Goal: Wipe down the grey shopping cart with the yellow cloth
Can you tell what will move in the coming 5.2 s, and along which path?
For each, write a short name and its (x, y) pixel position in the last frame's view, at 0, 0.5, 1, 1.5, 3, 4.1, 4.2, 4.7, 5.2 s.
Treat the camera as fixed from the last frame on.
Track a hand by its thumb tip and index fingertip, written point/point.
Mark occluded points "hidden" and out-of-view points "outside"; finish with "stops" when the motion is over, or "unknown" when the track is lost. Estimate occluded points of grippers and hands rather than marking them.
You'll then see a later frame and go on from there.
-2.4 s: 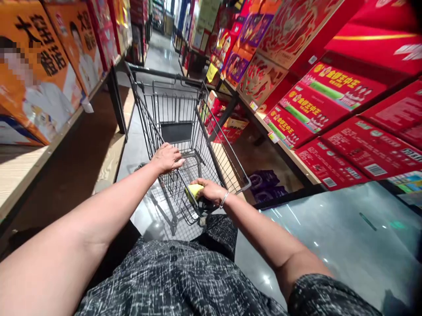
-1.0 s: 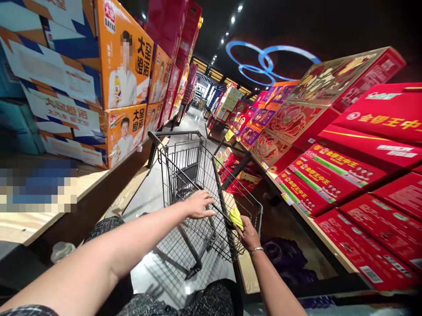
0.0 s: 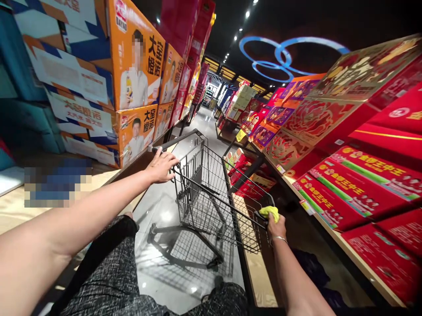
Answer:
grey wire shopping cart: (210, 195) (218, 199) (221, 201) (222, 197) (223, 201) (222, 200) (221, 200) (222, 202) (219, 198)
yellow cloth: (269, 212) (186, 178) (166, 179) (183, 218) (205, 197) (187, 218) (195, 231) (200, 189) (195, 214)
left hand: (175, 174)/(179, 163) (169, 170)/(174, 163) (153, 160)/(172, 161) (156, 162)/(174, 163) (163, 178)/(170, 168) (170, 181)/(184, 173) (170, 181)/(184, 173) (190, 194)/(199, 178) (185, 191)/(189, 189)
right hand: (267, 212)/(272, 213) (185, 188)/(180, 180) (162, 198)/(151, 192) (187, 224)/(181, 222) (209, 201)/(202, 198) (189, 228)/(183, 225) (194, 237)/(189, 238) (203, 198)/(199, 196) (202, 220)/(195, 216)

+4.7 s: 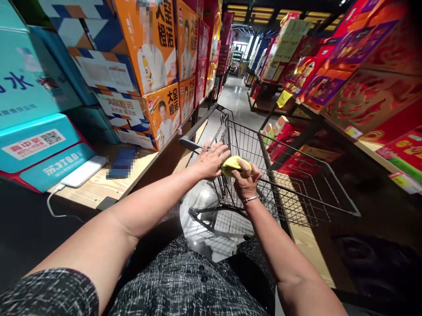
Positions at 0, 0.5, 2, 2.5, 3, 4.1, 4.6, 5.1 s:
grey wire shopping cart: (257, 176) (254, 172) (234, 165) (237, 162) (237, 165) (235, 168) (233, 168) (234, 165)
yellow cloth: (231, 165) (229, 189) (225, 192) (257, 181) (246, 206) (284, 206) (291, 203) (291, 211)
left hand: (220, 169)/(229, 153) (216, 167)/(220, 165) (218, 177)/(227, 168) (222, 175)/(226, 167) (232, 183)/(240, 170) (233, 189)/(237, 176) (232, 189)/(236, 178) (229, 184)/(235, 177)
right hand: (235, 174)/(231, 171) (237, 195)/(229, 191) (229, 200)/(225, 197) (258, 188)/(252, 187) (253, 213)/(245, 207) (284, 211)/(288, 202) (277, 212)/(276, 201) (287, 205)/(292, 200)

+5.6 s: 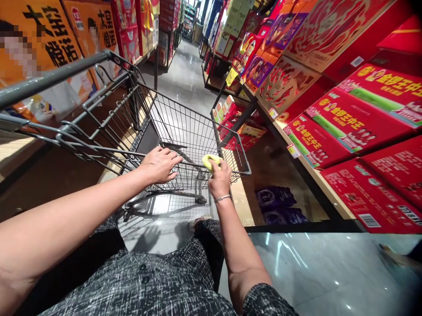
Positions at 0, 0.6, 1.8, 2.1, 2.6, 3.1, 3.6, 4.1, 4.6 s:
grey wire shopping cart: (173, 147) (170, 144) (183, 135) (183, 135) (176, 141) (170, 145) (171, 145) (170, 147) (167, 146)
yellow cloth: (211, 162) (238, 168) (181, 176) (182, 164) (153, 197) (142, 183) (136, 191) (155, 201) (157, 186)
left hand: (177, 173)/(178, 162) (180, 165)/(185, 153) (169, 173)/(186, 158) (171, 161)/(177, 158) (162, 167)/(158, 159) (139, 160)/(142, 155) (132, 161)/(142, 153) (129, 162)/(138, 155) (132, 168)/(138, 170)
right hand: (220, 178)/(216, 163) (244, 175)/(241, 170) (183, 185)/(177, 180) (184, 177)/(177, 171) (159, 204)/(152, 204) (147, 196)/(141, 195) (140, 201)/(136, 199) (150, 215)/(152, 215) (167, 189)/(157, 187)

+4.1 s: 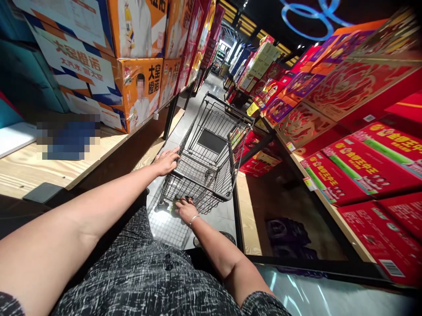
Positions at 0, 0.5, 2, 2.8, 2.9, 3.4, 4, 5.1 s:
grey wire shopping cart: (206, 158) (206, 157) (204, 157) (203, 153) (202, 152) (205, 155) (221, 165) (228, 171)
yellow cloth: (181, 201) (193, 186) (180, 213) (218, 172) (222, 163) (220, 167) (176, 199) (184, 195)
left hand: (174, 163)/(180, 159) (178, 168)/(178, 171) (203, 184)/(205, 176) (196, 195)/(195, 190) (196, 196)/(194, 189) (192, 182)/(185, 183) (191, 178)/(187, 180) (189, 177)/(190, 172)
right hand: (176, 212)/(175, 213) (200, 191)/(193, 188) (180, 218)/(178, 217) (225, 175)/(217, 170) (228, 167)/(222, 162) (225, 168)/(222, 168) (179, 206)/(175, 204) (189, 198)/(185, 195)

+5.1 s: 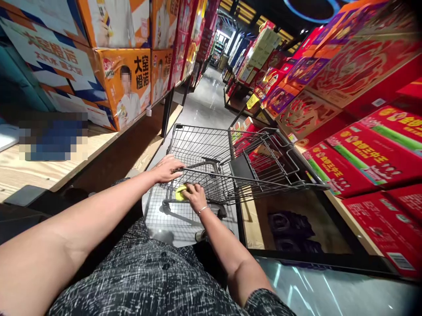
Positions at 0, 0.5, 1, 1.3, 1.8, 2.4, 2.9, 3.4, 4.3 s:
grey wire shopping cart: (224, 167) (224, 167) (223, 165) (220, 163) stops
yellow cloth: (181, 192) (186, 186) (190, 162) (241, 173) (202, 161) (186, 186) (202, 168) (184, 183) (192, 192)
left hand: (183, 174)/(185, 169) (182, 178)/(192, 166) (179, 173)/(186, 167) (178, 168)/(185, 161) (191, 157)/(194, 160) (182, 153)/(188, 159) (186, 154)/(188, 157) (187, 159)/(189, 160) (198, 168)/(202, 164)
right hand: (186, 195)/(182, 192) (191, 189)/(186, 188) (195, 170)/(189, 162) (246, 179)/(240, 173) (202, 168)/(201, 165) (186, 192)/(182, 193) (201, 179)/(196, 178) (181, 189)/(181, 186) (191, 196)/(190, 199)

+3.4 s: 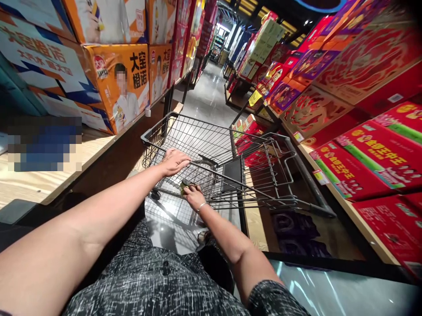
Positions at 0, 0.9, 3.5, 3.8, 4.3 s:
grey wire shopping cart: (221, 164) (221, 166) (212, 160) stops
yellow cloth: (185, 187) (194, 196) (203, 203) (225, 195) (284, 193)
left hand: (189, 163)/(191, 163) (200, 173)/(204, 168) (209, 183)/(218, 168) (214, 188)/(221, 174) (222, 188)/(220, 177)
right hand: (183, 194)/(183, 190) (193, 200)/(192, 203) (200, 206)/(197, 207) (224, 206)/(221, 204) (290, 208)/(283, 195)

